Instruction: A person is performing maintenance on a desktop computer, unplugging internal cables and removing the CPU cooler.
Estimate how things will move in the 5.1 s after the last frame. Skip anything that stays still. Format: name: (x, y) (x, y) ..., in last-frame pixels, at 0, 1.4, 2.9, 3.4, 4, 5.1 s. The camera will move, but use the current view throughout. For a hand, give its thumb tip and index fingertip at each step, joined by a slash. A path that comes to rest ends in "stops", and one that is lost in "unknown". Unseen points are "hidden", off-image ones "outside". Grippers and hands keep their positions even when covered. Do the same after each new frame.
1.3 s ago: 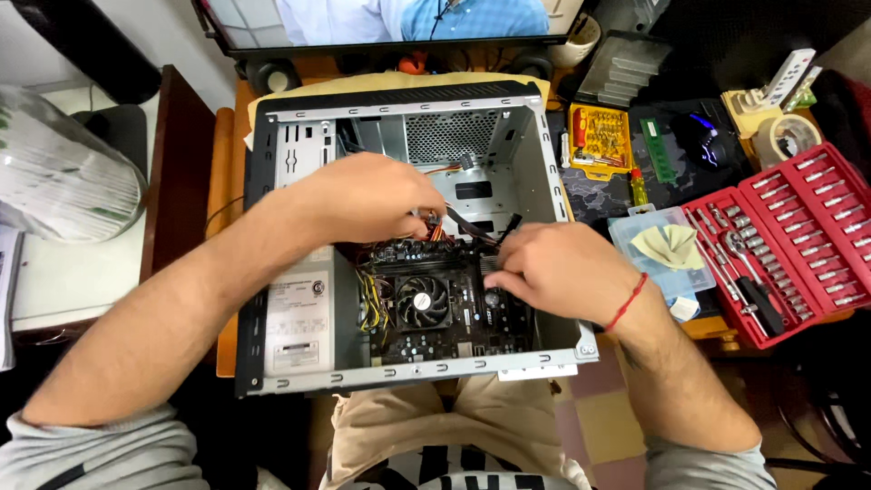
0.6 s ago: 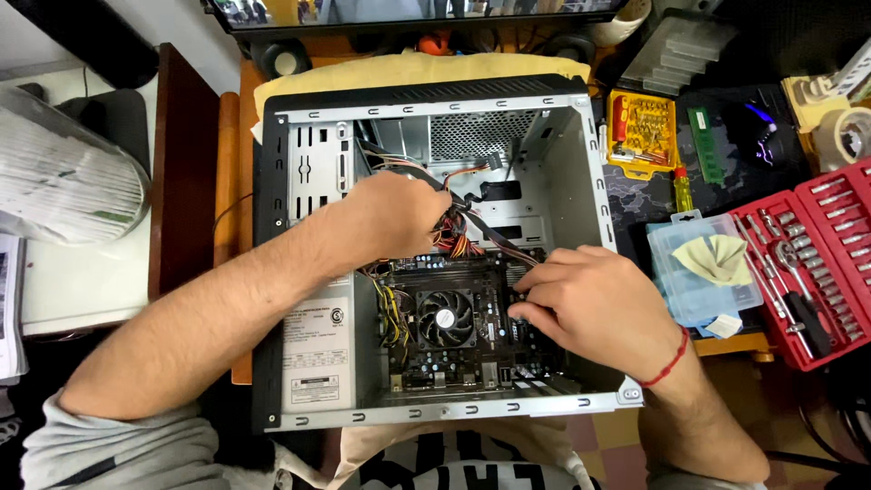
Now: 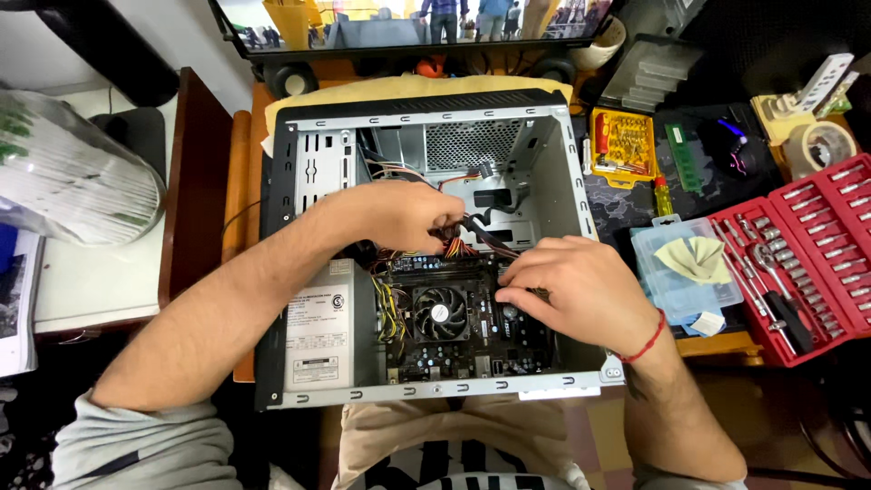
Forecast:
red, orange and black power cable bundle: (449, 234) (432, 228) (436, 237) stops
black SATA data cable: (509, 207) (434, 141) (483, 189) stops
flat black cable with multicolored wires: (485, 237) (469, 225) (472, 233) stops
left hand: (437, 243)/(449, 222) (453, 190)/(445, 184) (342, 270)/(338, 254) (318, 281)/(327, 257) (317, 280)/(327, 263) (315, 280)/(328, 266)
right hand: (506, 288)/(519, 299) (500, 292)/(510, 299) (494, 293)/(488, 280) (453, 297)/(444, 287) (411, 296)/(374, 316) (418, 300)/(394, 314)

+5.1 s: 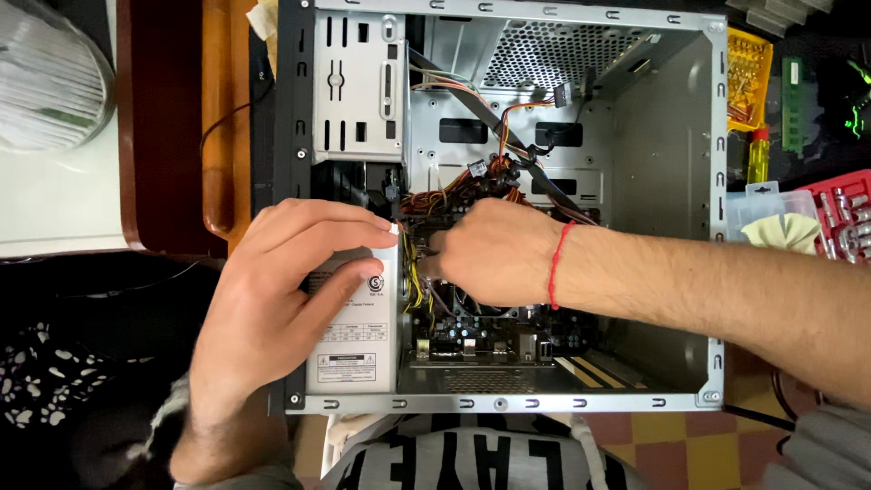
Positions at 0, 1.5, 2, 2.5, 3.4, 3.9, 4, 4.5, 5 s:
right hand: (470, 264)/(434, 275) (539, 255)/(544, 262) (560, 260)/(560, 270) (537, 304)/(562, 310) (567, 298)/(573, 307) (559, 297)/(562, 304) (555, 305)/(561, 305) (487, 344)/(485, 246) (493, 326)/(504, 270)

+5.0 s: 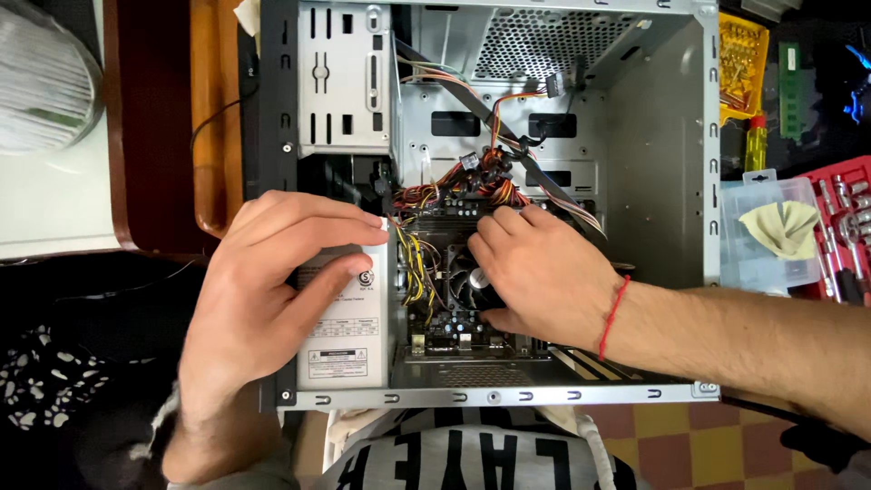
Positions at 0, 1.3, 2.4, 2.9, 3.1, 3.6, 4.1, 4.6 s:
right hand: (487, 319)/(496, 262) (478, 316)/(445, 317) (464, 254)/(420, 261) (456, 284)/(439, 284) (462, 283)/(450, 285) (466, 294)/(454, 303) (506, 336)/(470, 241) (494, 316)/(499, 254)

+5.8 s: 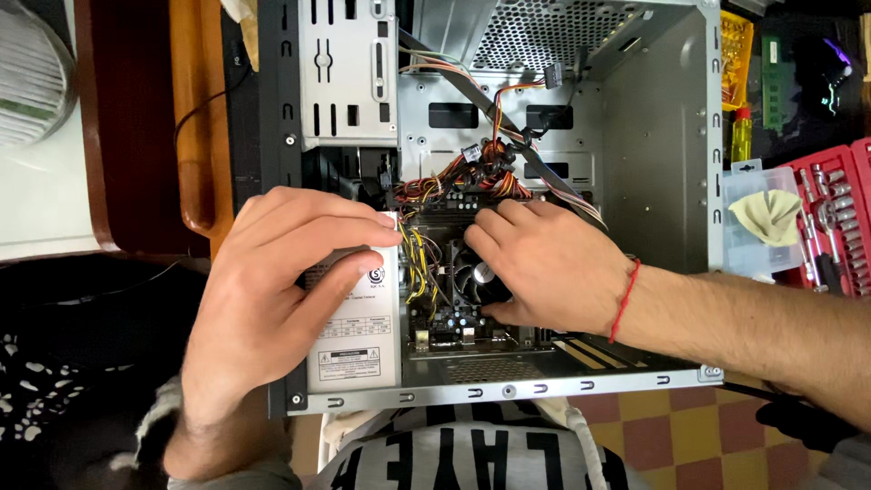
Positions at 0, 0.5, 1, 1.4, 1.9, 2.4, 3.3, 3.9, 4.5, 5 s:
left hand: (373, 253)/(394, 240) (372, 254)/(392, 240) (370, 254)/(394, 237) (409, 298)/(426, 307) (434, 323)/(421, 289) (426, 322)/(418, 296) (439, 322)/(414, 304) (443, 328)/(411, 310) (440, 293)/(416, 293) (443, 253)/(429, 271)
right hand: (489, 309)/(489, 250) (495, 312)/(491, 242) (539, 319)/(521, 233) (574, 319)/(580, 288) (530, 303)/(536, 269) (543, 284)/(540, 266) (524, 312)/(556, 292) (521, 291)/(560, 307) (519, 310)/(546, 261) (520, 313)/(526, 265)

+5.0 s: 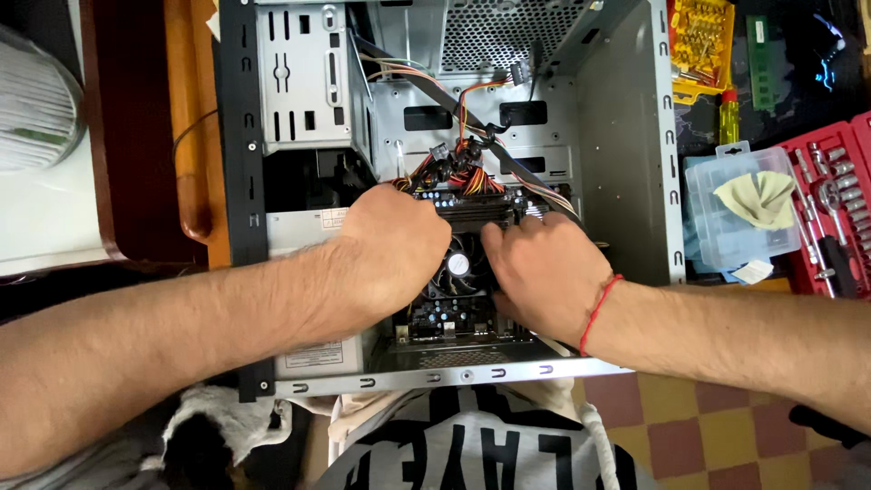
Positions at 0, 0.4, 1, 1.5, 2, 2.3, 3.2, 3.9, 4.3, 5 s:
left hand: (422, 244)/(409, 263) (423, 246)/(412, 268) (415, 258)/(414, 269) (413, 265)/(412, 271) (417, 262)/(414, 265) (413, 259)/(412, 266) (445, 297)/(449, 227) (444, 301)/(451, 233) (448, 304)/(447, 235) (444, 304)/(447, 241)
right hand: (503, 301)/(504, 253) (509, 299)/(509, 253) (518, 278)/(522, 252) (504, 289)/(514, 254) (503, 267)/(517, 252) (515, 294)/(534, 269) (626, 389)/(601, 349) (623, 370)/(611, 351) (626, 370)/(613, 353) (628, 365)/(617, 351)

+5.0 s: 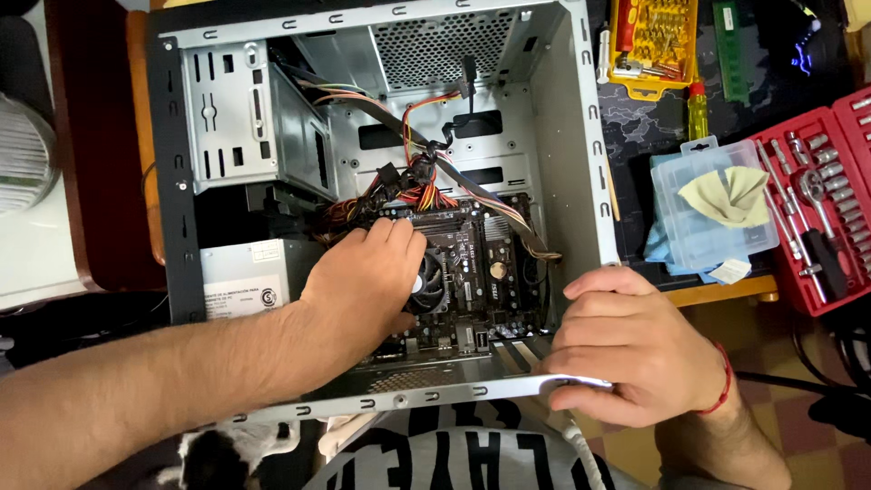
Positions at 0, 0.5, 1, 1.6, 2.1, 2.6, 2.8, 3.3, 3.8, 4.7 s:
left hand: (406, 324)/(401, 263) (406, 326)/(396, 265) (403, 326)/(398, 263) (404, 323)/(399, 260) (406, 323)/(404, 260) (407, 324)/(402, 259) (407, 323)/(402, 258) (405, 323)/(402, 256) (335, 356)/(308, 352) (285, 408)/(264, 343)
right hand: (549, 394)/(549, 376) (551, 399)/(547, 376) (547, 399)/(547, 377) (544, 396)/(544, 378) (545, 398)/(542, 376) (543, 397)/(544, 378) (542, 397)/(540, 377) (540, 401)/(542, 381) (481, 337)/(473, 284) (418, 322)/(407, 260)

